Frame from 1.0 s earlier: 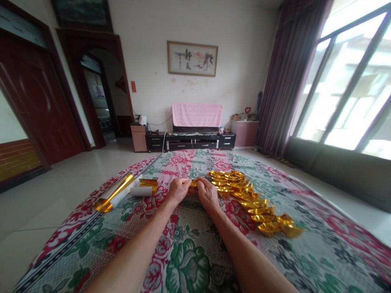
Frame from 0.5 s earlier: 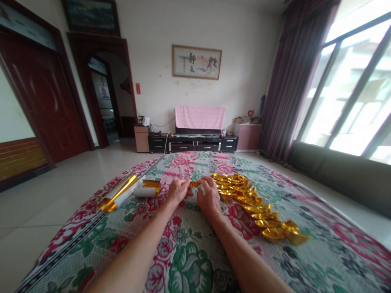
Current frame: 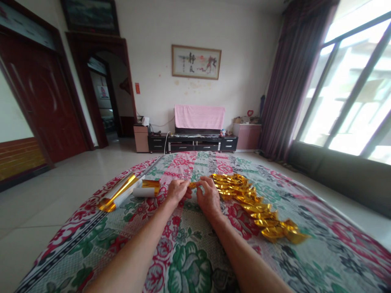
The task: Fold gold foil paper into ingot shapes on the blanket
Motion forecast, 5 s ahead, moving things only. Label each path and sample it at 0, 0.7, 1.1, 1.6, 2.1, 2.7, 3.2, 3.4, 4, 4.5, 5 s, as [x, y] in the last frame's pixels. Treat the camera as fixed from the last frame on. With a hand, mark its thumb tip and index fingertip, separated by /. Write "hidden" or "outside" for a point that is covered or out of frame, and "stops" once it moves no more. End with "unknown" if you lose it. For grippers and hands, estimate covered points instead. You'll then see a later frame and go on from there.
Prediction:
folded gold foil ingot: [193, 186] [199, 185] [215, 190] [229, 194] [231, 193] [221, 191] hidden hidden hidden hidden hidden
left hand: [189, 179]/[192, 186] [194, 184]/[197, 183] [210, 189]/[212, 190] [225, 197]/[227, 199] [227, 197]/[229, 200] [206, 192]/[210, 191] [163, 178]/[168, 175] [151, 175]/[156, 172] [155, 185]/[157, 183] [158, 188]/[160, 187] [161, 191]/[160, 184]
right hand: [201, 189]/[196, 185] [206, 185]/[201, 185] [223, 190]/[217, 190] [240, 194]/[232, 194] [242, 193]/[233, 193] [227, 188]/[219, 189] [176, 203]/[171, 203] [164, 202]/[159, 192] [154, 201]/[154, 200] [157, 203]/[156, 205] [164, 209]/[160, 213]

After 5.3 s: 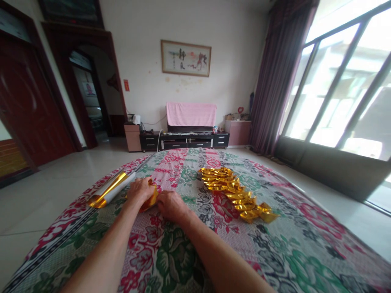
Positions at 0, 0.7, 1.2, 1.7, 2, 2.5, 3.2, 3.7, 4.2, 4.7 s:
gold foil sheet with white back: [151, 199] [177, 185] [182, 178] [177, 183] [175, 187] [178, 184] [191, 188] [191, 193] stops
left hand: [153, 185]/[150, 179] [152, 182]/[151, 180] [174, 171]/[174, 176] [176, 178]/[177, 178] [176, 179]/[177, 180] [178, 178]/[177, 182] [185, 189]/[192, 185] [184, 196]/[195, 192] [186, 199]/[195, 196] [184, 199]/[192, 192]
right hand: [160, 202]/[158, 205] [188, 190]/[185, 190] [192, 187]/[189, 185] [188, 192]/[182, 191] [190, 194]/[182, 193] [183, 194]/[178, 196] [201, 177]/[192, 181] [197, 180]/[189, 181] [194, 186]/[191, 181] [195, 185]/[193, 178]

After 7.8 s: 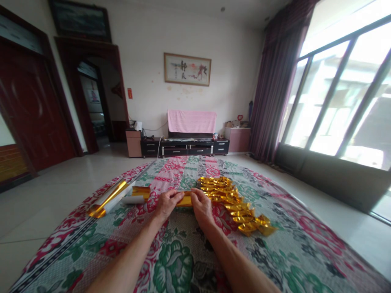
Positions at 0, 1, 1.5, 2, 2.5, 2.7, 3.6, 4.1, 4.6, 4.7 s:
right hand: [192, 193]/[191, 190] [192, 193]/[190, 192] [193, 193]/[190, 192] [193, 194]/[190, 192] [194, 193]/[191, 192] [194, 193]/[191, 192] [191, 197]/[187, 198] [190, 197]/[189, 202] stops

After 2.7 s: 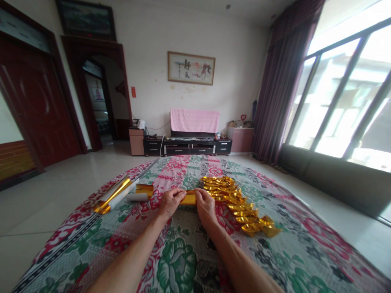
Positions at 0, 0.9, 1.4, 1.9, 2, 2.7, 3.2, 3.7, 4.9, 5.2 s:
left hand: [185, 192]/[185, 194] [179, 195]/[181, 199] [180, 194]/[181, 200] [181, 196]/[182, 199] [182, 196]/[182, 199] [181, 196]/[182, 199] [185, 203]/[181, 200] [180, 206]/[181, 201] [174, 205]/[180, 202] [173, 205]/[181, 201]
right hand: [197, 192]/[194, 191] [194, 196]/[190, 197] [193, 196]/[191, 200] [193, 197]/[191, 200] [193, 197]/[192, 200] [193, 197]/[191, 202] [191, 203]/[190, 204] [193, 205]/[190, 205] [188, 204]/[190, 203] [192, 204]/[190, 205]

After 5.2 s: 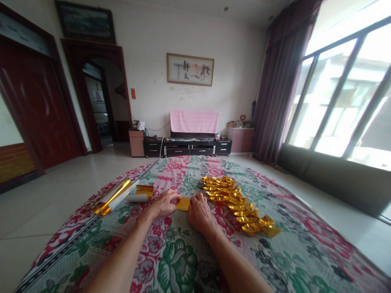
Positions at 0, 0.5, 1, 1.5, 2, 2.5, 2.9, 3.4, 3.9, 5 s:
gold foil sheet with white back: [183, 203] [185, 202] [186, 202] [189, 202] [193, 202] stops
pile of gold foil ingots: [236, 203] [236, 203] [236, 203] [236, 203] [235, 201] [235, 200] [232, 196] [230, 194] [229, 190] [226, 182]
left hand: [173, 206]/[181, 202] [180, 199]/[182, 192] [181, 199]/[185, 194] [200, 199]/[203, 194] [226, 211]/[226, 199] [224, 206]/[222, 190] [219, 203]/[221, 193] [218, 200]/[221, 191] [217, 197]/[220, 189] [216, 188]/[219, 183]
right hand: [192, 205]/[190, 206] [192, 204]/[191, 203] [193, 203]/[191, 204] [212, 211]/[207, 207] [240, 225]/[243, 209] [238, 225]/[251, 205] [235, 220]/[243, 202] [233, 212]/[240, 197] [230, 208]/[237, 194] [225, 196]/[232, 185]

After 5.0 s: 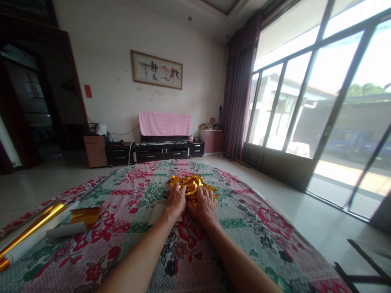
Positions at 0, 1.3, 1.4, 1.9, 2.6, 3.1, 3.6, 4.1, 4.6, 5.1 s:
gold foil sheet with white back: [157, 215] [157, 215] [157, 215] [157, 215] [157, 215] [166, 214] [166, 215] [166, 218] [165, 219] [161, 205]
pile of gold foil ingots: [191, 186] [190, 178] stops
left hand: [182, 194]/[185, 188] [181, 185]/[185, 180] [182, 185]/[185, 180] [182, 184]/[184, 178] [183, 185]/[184, 175] [163, 191]/[163, 193] [164, 204]/[161, 203] [163, 208]/[159, 210] [162, 208]/[158, 209] [156, 197]/[153, 200]
right hand: [190, 201]/[197, 188] [187, 191]/[194, 180] [187, 190]/[194, 180] [187, 189]/[194, 180] [186, 188]/[194, 177] [183, 198]/[182, 197] [172, 204]/[174, 201] [172, 208]/[174, 205] [172, 204]/[171, 203] [170, 196]/[173, 189]

